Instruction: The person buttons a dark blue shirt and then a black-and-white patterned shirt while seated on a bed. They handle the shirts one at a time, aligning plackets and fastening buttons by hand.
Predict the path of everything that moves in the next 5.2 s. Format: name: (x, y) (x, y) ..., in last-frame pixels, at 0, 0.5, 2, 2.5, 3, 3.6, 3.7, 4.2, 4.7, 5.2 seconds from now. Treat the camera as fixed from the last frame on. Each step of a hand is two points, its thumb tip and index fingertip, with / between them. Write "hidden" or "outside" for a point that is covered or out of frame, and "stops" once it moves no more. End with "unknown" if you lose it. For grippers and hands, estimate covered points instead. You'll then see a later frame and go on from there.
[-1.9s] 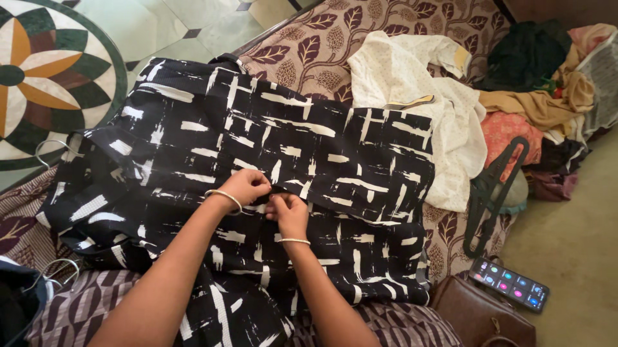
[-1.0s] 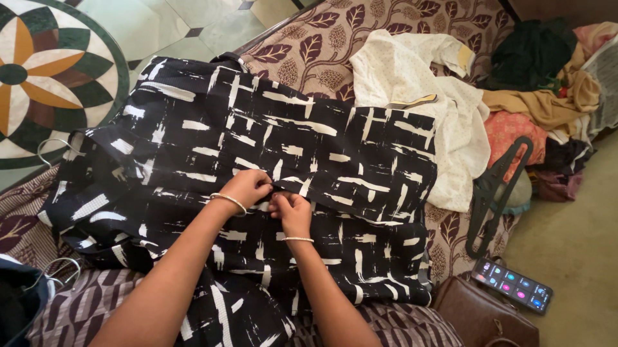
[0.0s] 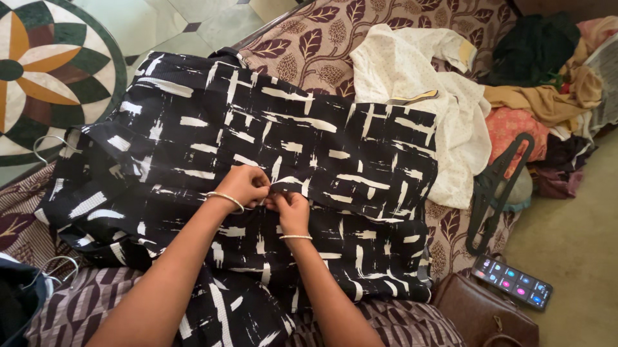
black-and-white patterned shirt: (247, 184) (246, 183) (241, 184) (233, 185) (238, 185) (239, 183) (238, 182) (237, 183) (239, 180) (244, 176)
left hand: (266, 190)/(266, 189) (268, 191)/(268, 189) (275, 197)/(268, 184) (275, 204)/(275, 185) (289, 199)/(285, 196) (286, 201)/(287, 194) (286, 201)/(286, 194) (284, 202)/(284, 194) (284, 189)/(280, 187) (293, 190)/(295, 185)
right hand: (275, 192)/(270, 191) (275, 190)/(272, 197) (331, 197)/(333, 196) (370, 218)/(380, 211) (454, 255)/(464, 263) (441, 261)/(460, 265) (441, 261)/(461, 265) (439, 262)/(460, 265) (359, 234)/(360, 228) (321, 183)/(321, 182)

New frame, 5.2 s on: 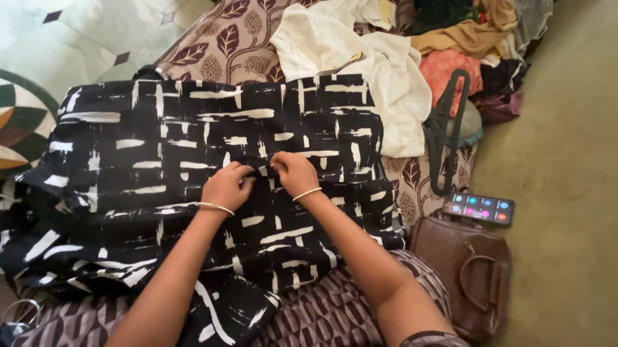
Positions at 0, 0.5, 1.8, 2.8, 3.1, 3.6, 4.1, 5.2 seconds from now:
left hand: (250, 178)/(252, 174) (247, 172)/(249, 171) (270, 167)/(268, 165) (263, 166)/(260, 164) (267, 174)/(264, 171) (264, 173)/(263, 169) (263, 174)/(266, 175) (269, 178)/(265, 176)
right hand: (274, 165)/(274, 164) (274, 160)/(278, 159) (275, 165)/(275, 151) (271, 180)/(276, 177) (271, 185)/(269, 185) (274, 176)/(271, 178) stops

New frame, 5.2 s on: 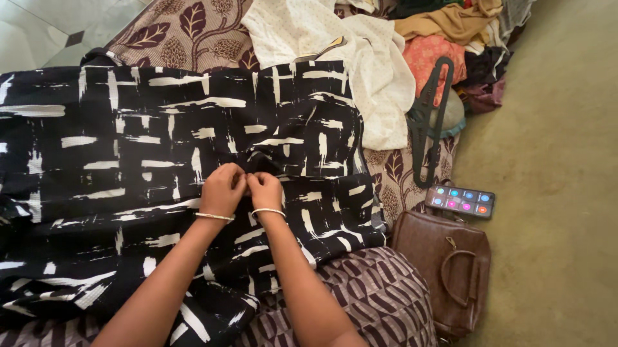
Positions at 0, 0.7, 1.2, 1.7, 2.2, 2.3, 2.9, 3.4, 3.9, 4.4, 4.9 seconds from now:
left hand: (244, 177)/(239, 175) (246, 176)/(246, 174) (240, 171)/(243, 174) (242, 175)/(238, 174) (238, 174)/(234, 173) (240, 174)/(237, 175) (238, 167)/(235, 171) (238, 171)/(235, 170) (246, 169)/(242, 165) (237, 185)/(235, 171) (235, 197)/(229, 172)
right hand: (249, 175)/(248, 180) (252, 175)/(255, 178) (250, 176)/(252, 184) (251, 173)/(258, 175) (239, 184)/(248, 180) (241, 179)/(247, 176) (243, 175)/(246, 171) (251, 174)/(248, 172) (253, 172)/(249, 170) (345, 155)/(337, 157) (358, 144)/(363, 149)

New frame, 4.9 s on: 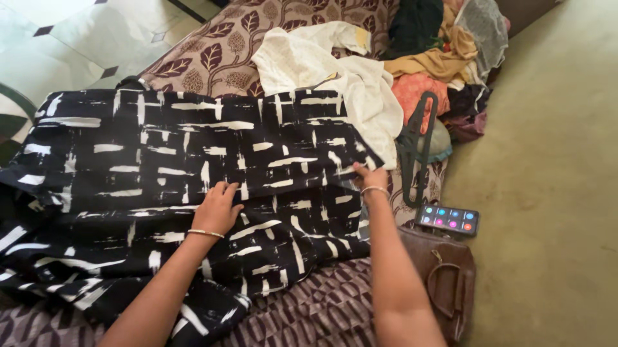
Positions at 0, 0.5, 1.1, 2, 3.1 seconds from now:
left hand: (240, 207)/(236, 184) (293, 184)/(289, 174) (277, 165)/(276, 163) (277, 165)/(275, 163) (283, 170)/(281, 168)
right hand: (353, 164)/(358, 169) (348, 155)/(349, 154) (296, 192)/(294, 182) (291, 191)/(291, 180) (293, 176)/(292, 172)

